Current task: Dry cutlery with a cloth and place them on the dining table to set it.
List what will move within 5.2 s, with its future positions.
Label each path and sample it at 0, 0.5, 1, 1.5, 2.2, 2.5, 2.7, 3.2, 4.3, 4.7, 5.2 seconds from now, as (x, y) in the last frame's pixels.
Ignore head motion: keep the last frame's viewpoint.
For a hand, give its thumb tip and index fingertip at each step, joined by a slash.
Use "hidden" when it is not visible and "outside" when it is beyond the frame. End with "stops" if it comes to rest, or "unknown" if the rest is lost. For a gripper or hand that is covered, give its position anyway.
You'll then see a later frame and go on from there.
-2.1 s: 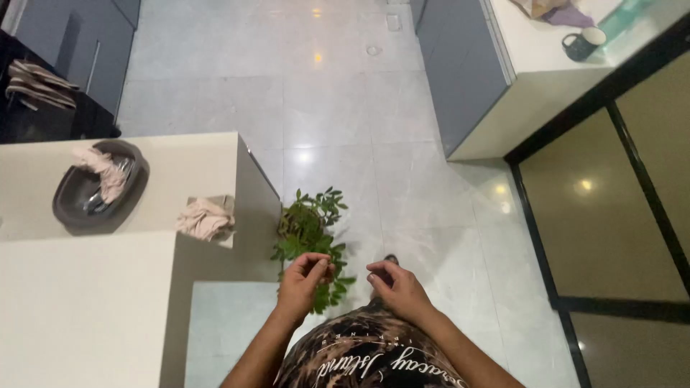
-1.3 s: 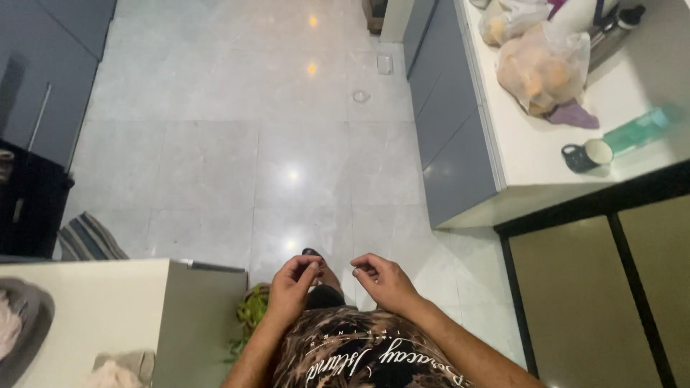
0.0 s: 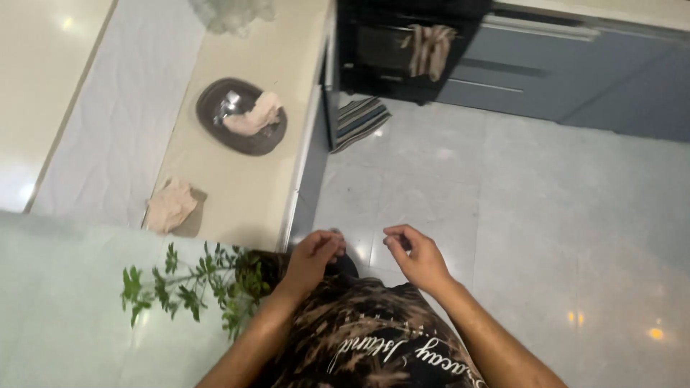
pale pink drying cloth: (254, 115) (254, 115) (238, 95) (234, 41) (272, 30) (265, 29) (254, 19) (210, 15) (209, 92) (231, 122) (242, 127)
metal spoon: hidden hidden hidden (231, 102) (231, 102) (231, 102) (226, 106) (216, 44) (208, 115) (215, 136) (218, 138)
left hand: (336, 240)/(340, 238) (274, 185)/(273, 184) (260, 123)/(262, 128) (238, 123)/(237, 128) (241, 125)/(244, 140) (237, 119)/(239, 130) (235, 118)/(237, 130) (239, 68)/(245, 69) (228, 148)/(235, 146) (232, 160)/(238, 161) (230, 164)/(236, 161)
right hand: (390, 242)/(384, 233) (314, 170)/(309, 165) (268, 110)/(251, 99) (254, 49)/(245, 45) (286, 48)/(275, 47) (278, 44)/(267, 44) (269, 36)/(251, 33) (224, 29)/(208, 32) (222, 111)/(218, 108) (256, 143)/(240, 147) (259, 150)/(238, 156)

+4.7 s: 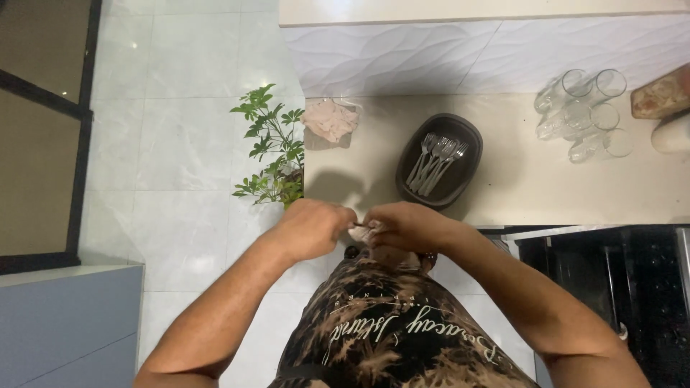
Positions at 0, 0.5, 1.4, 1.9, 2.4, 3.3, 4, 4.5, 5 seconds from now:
pale pink drying cloth: (377, 241) (377, 248) (406, 181) (454, 171) (499, 178) (497, 233) (503, 188) (481, 177) (479, 209)
metal spoon: (359, 224) (358, 227) (419, 178) (486, 167) (526, 167) (500, 206) (509, 182) (509, 157) (488, 171)
left hand: (345, 231)/(349, 232) (341, 228)/(348, 228) (397, 205)/(410, 212) (456, 202)/(463, 213) (486, 205)/(494, 218) (472, 221)/(470, 225) (477, 204)/(469, 214) (479, 197)/(471, 204) (454, 147)/(450, 158)
right hand: (373, 245)/(366, 225) (369, 244)/(357, 221) (416, 165)/(405, 163) (456, 171)/(459, 149) (498, 169)/(497, 152) (487, 237)/(472, 221) (507, 190)/(498, 177) (486, 168)/(477, 157) (472, 202)/(470, 200)

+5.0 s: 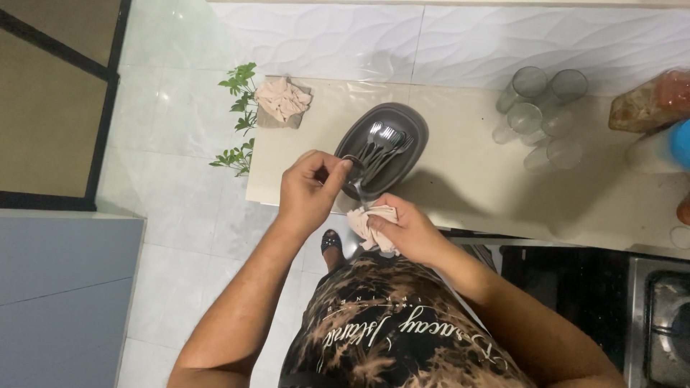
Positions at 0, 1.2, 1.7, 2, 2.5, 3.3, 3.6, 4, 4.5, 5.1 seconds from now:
pale pink drying cloth: (372, 227) (373, 232) (370, 231) (387, 228) (366, 182) (393, 168) (378, 186) (367, 202) (374, 198) (335, 198)
metal spoon: (360, 194) (357, 194) (355, 190) (342, 177) (362, 208) (362, 209) (361, 214) (357, 220) (357, 221) (323, 212)
left hand: (349, 163)/(344, 174) (334, 154)/(331, 166) (339, 169)/(338, 173) (350, 185)/(355, 187) (362, 214)/(366, 223) (356, 214)/(366, 230) (357, 220)/(362, 240) (359, 229)/(358, 245) (351, 232)/(349, 246) (317, 219)/(327, 232)
right hand: (365, 220)/(367, 217) (366, 223)/(366, 217) (361, 223)/(364, 218) (378, 233)/(388, 207) (382, 192)/(364, 188) (396, 188)/(394, 170) (369, 187)/(374, 171) (358, 201)/(368, 195) (368, 192)/(374, 187) (340, 179)/(332, 182)

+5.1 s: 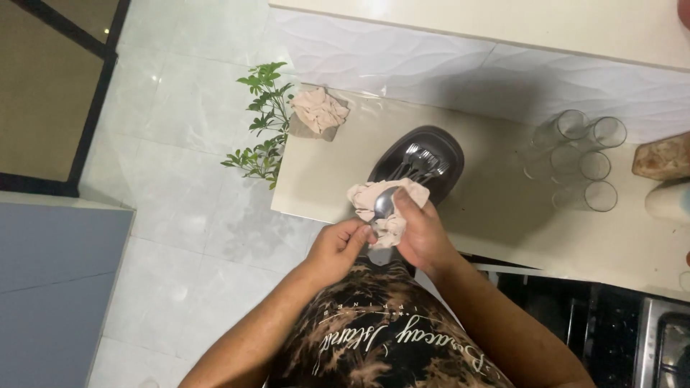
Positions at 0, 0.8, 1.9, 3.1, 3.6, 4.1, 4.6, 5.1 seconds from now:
pale pink drying cloth: (388, 209) (380, 205) (359, 211) (356, 223) (414, 202) (421, 171) (452, 167) (418, 191)
metal spoon: (374, 221) (349, 221) (366, 209) (342, 187) (364, 188) (395, 202) (404, 204) (402, 213)
left hand: (368, 228)/(375, 242) (336, 232)/(335, 251) (350, 235)/(352, 241) (345, 192)/(348, 187) (367, 194)/(372, 201) (396, 212)/(398, 225) (402, 216)/(407, 228) (403, 218)/(409, 231)
right hand: (397, 191)/(386, 193) (374, 184)/(376, 180) (339, 206)/(347, 203) (342, 223)/(345, 213) (426, 194)/(415, 174) (416, 182)/(416, 166) (463, 154)/(463, 134) (402, 186)/(410, 176)

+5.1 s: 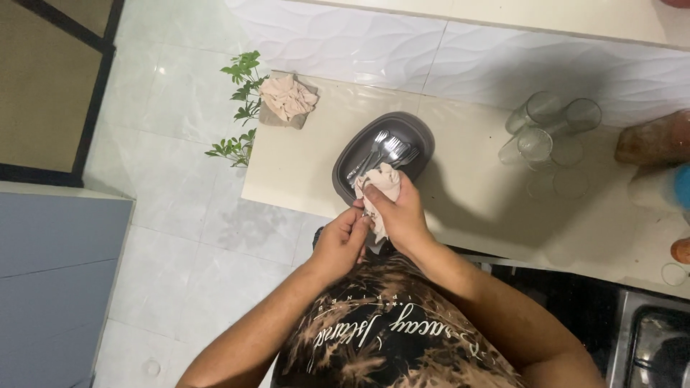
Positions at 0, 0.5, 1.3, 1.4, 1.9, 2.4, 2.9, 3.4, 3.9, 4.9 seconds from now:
pale pink drying cloth: (378, 193) (368, 231) (391, 183) (386, 179) (392, 167) (375, 173) (370, 188) (362, 215) (364, 216) (355, 190)
metal spoon: (364, 214) (368, 210) (375, 203) (373, 202) (376, 198) (369, 171) (365, 165) (345, 185) (333, 184) hidden
left hand: (365, 220)/(371, 232) (349, 237)/(343, 240) (375, 211)/(377, 222) (375, 209)/(378, 219) (374, 213)/(382, 214) (371, 208)/(377, 215) (370, 209)/(368, 216) (336, 167)/(335, 175) (321, 168)/(322, 177) (359, 211)/(366, 229)
right hand: (362, 188)/(371, 178) (371, 253)/(360, 229) (381, 172)/(391, 159) (376, 169)/(384, 159) (386, 152)/(389, 150) (371, 159)/(368, 156) (356, 179)/(363, 175) (343, 225)/(354, 211) (345, 220)/(356, 207) (346, 193)/(350, 183)

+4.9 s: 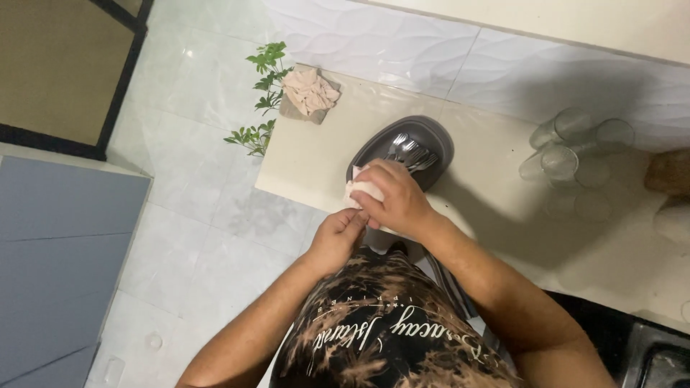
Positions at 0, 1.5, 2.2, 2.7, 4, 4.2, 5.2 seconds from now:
pale pink drying cloth: (362, 191) (374, 215) (369, 192) (374, 193) (358, 226) (354, 216) (471, 150)
metal spoon: hidden (360, 217) (357, 196) (362, 194) (332, 201) (322, 195) (253, 214)
left hand: (365, 212)/(371, 231) (359, 222)/(365, 239) (364, 211)/(375, 224) (364, 207)/(369, 227) (303, 173)/(312, 179) (303, 184)/(322, 191) (253, 210)/(267, 217)
right hand: (354, 194)/(358, 183) (361, 194)/(363, 201) (379, 182)/(369, 172) (364, 167)/(363, 171) (344, 230)/(349, 215) (341, 222)/(348, 209) (458, 154)/(480, 144)

